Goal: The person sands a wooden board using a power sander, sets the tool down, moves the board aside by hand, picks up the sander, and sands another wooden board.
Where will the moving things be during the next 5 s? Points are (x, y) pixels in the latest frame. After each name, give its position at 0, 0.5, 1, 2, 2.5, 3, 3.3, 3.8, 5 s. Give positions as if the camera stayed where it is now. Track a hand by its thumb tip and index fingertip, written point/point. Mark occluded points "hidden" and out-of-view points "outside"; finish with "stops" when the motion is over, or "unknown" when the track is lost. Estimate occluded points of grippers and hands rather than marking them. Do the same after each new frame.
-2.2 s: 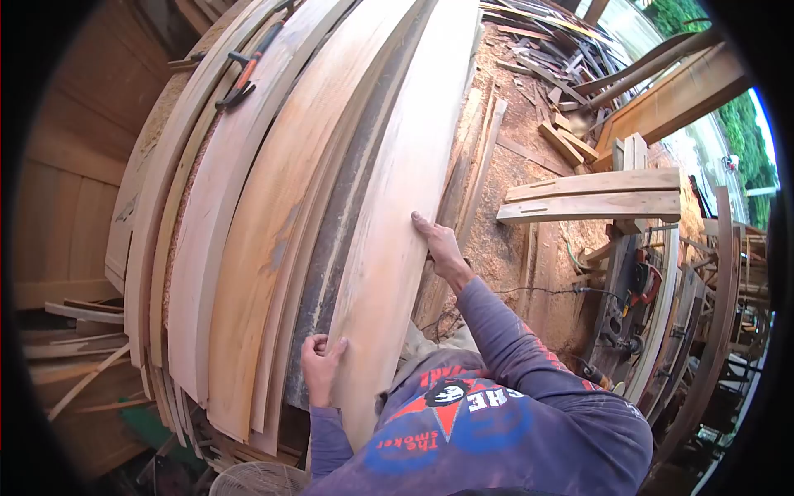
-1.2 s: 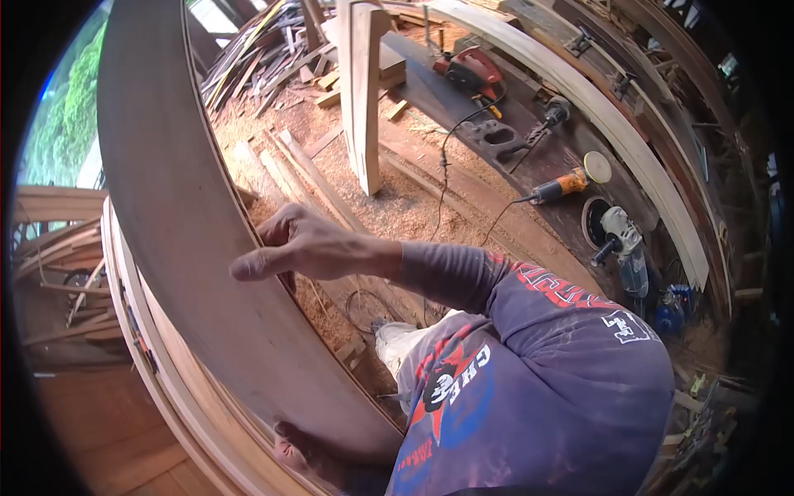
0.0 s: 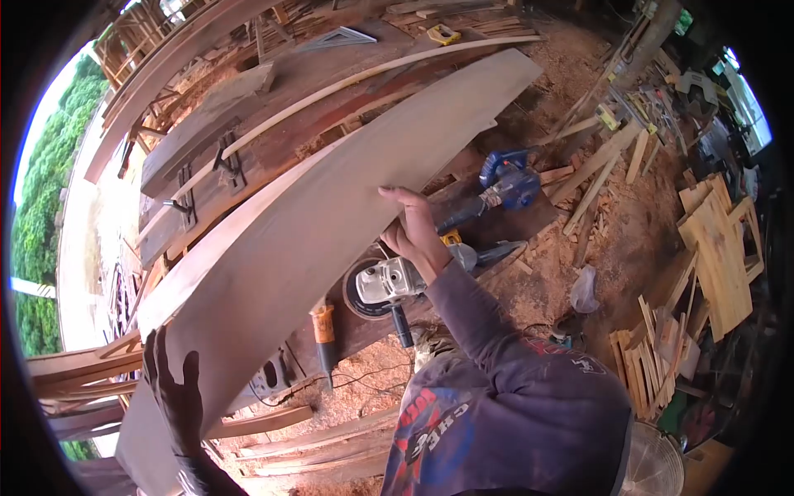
pale wooden board: (304, 236) (239, 214) (231, 233) hidden hidden hidden hidden hidden hidden
left hand: (192, 363)/(166, 335) outside (462, 487)/(473, 484) outside outside outside outside outside outside
right hand: (384, 187)/(377, 178) (286, 174)/(289, 169) (249, 213)/(246, 217) outside outside outside outside outside outside

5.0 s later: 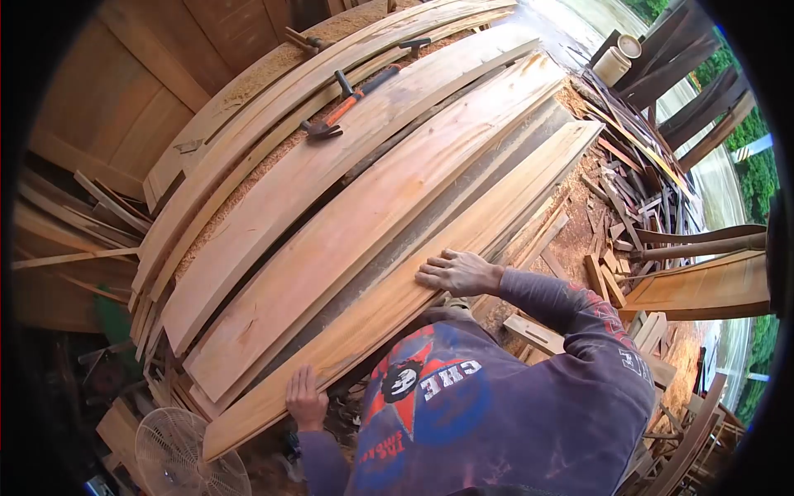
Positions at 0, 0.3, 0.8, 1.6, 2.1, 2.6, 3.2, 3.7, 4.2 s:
yellowish wooden board: (416, 285) (414, 285) (421, 277) (450, 239) (432, 264) (410, 285) (376, 331) stops
left hand: (315, 391)/(309, 367) (332, 389)/(322, 364) (356, 387)/(332, 357) (337, 357)/(330, 329) (348, 357)/(346, 331) (366, 367)/(346, 331) (335, 361)/(322, 344) (348, 376)/(347, 356) (403, 415)/(414, 404)
right hand: (437, 285)/(419, 274) (434, 295)/(415, 286) (445, 309)/(409, 296) (447, 293)/(433, 274) (459, 289)/(443, 265) (463, 291)/(455, 256) (488, 391)/(506, 377) (474, 452)/(486, 449) outside

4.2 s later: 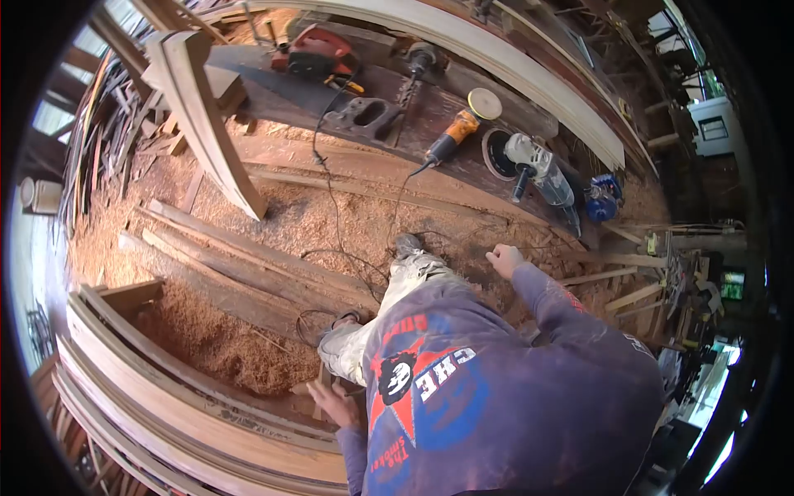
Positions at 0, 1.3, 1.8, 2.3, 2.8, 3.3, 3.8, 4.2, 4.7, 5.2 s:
large grey power sander: (538, 169) (451, 251) (322, 469) (320, 489) (223, 449) (127, 384) (212, 434) (363, 480) (441, 491) (431, 491)
left hand: (332, 386)/(313, 382) (442, 286)/(425, 271) (313, 476)/(299, 479) (344, 489)/(344, 492) (264, 453)/(272, 452) (145, 411)/(150, 412) (243, 451)/(246, 450) (385, 475)/(393, 470) (455, 477)/(462, 471) (447, 476)/(456, 472)
right hand: (488, 259)/(495, 256) (518, 250)/(507, 223) (321, 414)/(302, 418) (294, 432)/(278, 426) (196, 404)/(194, 393) (127, 340)/(128, 335) (186, 388)/(183, 376) (317, 462)/(307, 456) (400, 484)/(391, 481) (393, 486)/(382, 481)

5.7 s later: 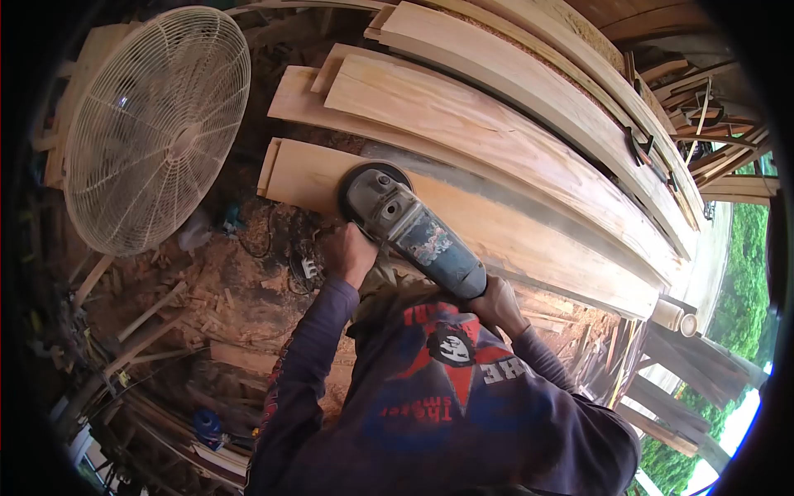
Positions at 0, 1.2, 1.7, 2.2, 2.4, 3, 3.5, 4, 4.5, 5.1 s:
large grey power sander: (409, 229) (324, 198) (412, 226) (477, 255) (494, 265) (544, 284) (579, 299) (610, 314) (627, 316) (643, 322)
left hand: (372, 236)/(359, 238) (298, 205)/(283, 200) (378, 232)/(365, 232) (444, 255)/(434, 251) (463, 257)/(456, 254) (523, 270)/(520, 266) (568, 288)/(566, 282) (608, 302)/(607, 297) (628, 303)/(627, 300) (645, 309)/(643, 307)
right hand: (464, 298)/(474, 286) (399, 244)/(406, 236) (464, 291)/(471, 280) (494, 327)/(498, 321) (502, 334)/(506, 327) (530, 349)/(531, 345) (560, 357)/(559, 352) (588, 360)/(586, 358) (605, 357)/(604, 356) (624, 357)/(623, 356)

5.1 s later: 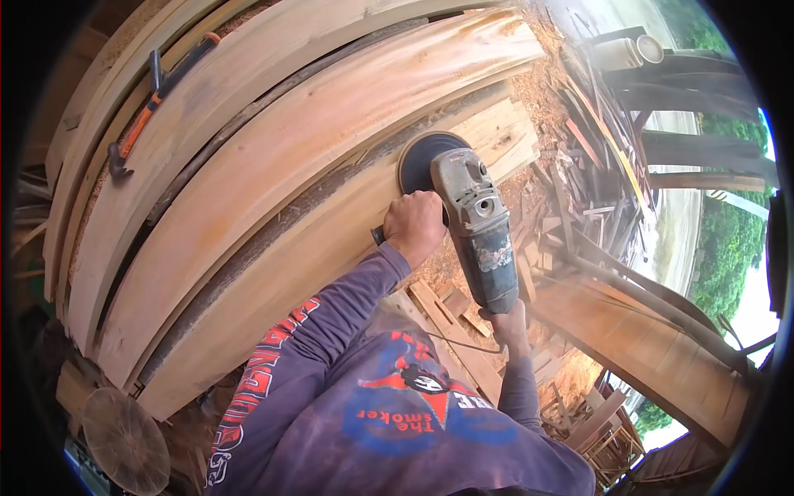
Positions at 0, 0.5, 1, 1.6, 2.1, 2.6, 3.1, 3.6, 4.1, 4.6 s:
large grey power sander: (476, 221) (533, 179) (555, 168) (490, 218) (532, 199) (564, 179) (501, 234) (334, 339) (314, 352) (386, 315)
left hand: (434, 221)/(429, 217) (501, 167)/(497, 167) (528, 152)/(525, 152) (453, 222)/(448, 216) (500, 198)/(493, 195) (539, 174)/(535, 172) (464, 241)/(460, 238) (301, 359)/(293, 355) (282, 370)/(277, 365) (344, 328)/(338, 321)
right hand: (481, 311)/(487, 300) (531, 267)/(533, 258) (546, 257)/(548, 249) (504, 300)/(506, 291) (537, 281)/(538, 271) (565, 257)/(564, 251) (516, 308)/(518, 297) (389, 389)/(395, 376) (369, 400)/(375, 385) (415, 381)/(422, 368)

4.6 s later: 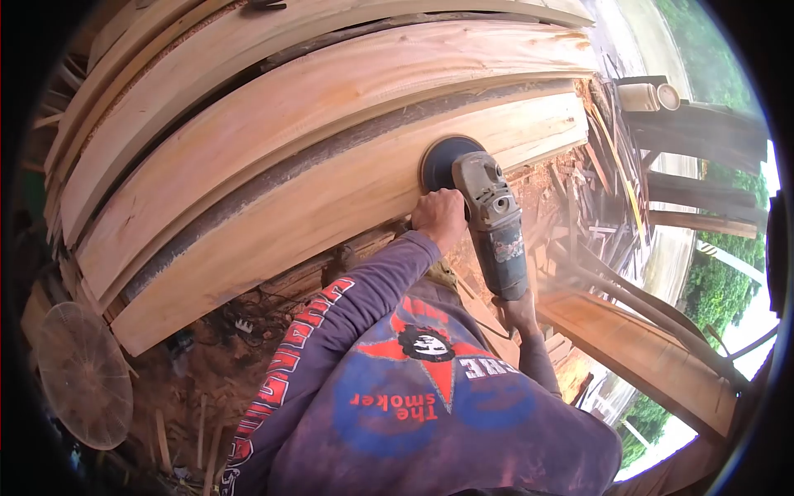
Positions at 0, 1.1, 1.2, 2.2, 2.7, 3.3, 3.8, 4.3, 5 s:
large grey power sander: (490, 217) (606, 170) (601, 167) (281, 286) (220, 311) (340, 272) (355, 264) (219, 314) (140, 344)
left hand: (456, 217)/(449, 212) (593, 147)/(593, 149) (585, 146)/(585, 149) (255, 318)/(250, 316) (206, 331)/(205, 334) (300, 314)/(296, 310) (313, 298)/(307, 293) (208, 348)/(205, 346) (147, 369)/(149, 369)
right hand: (495, 299)/(499, 289) (593, 232)/(593, 230) (588, 233)/(589, 230) (352, 336)/(359, 323) (286, 336)/(288, 311) (412, 329)/(421, 314) (407, 330)/(422, 318) (283, 340)/(287, 323) (167, 344)/(164, 329)

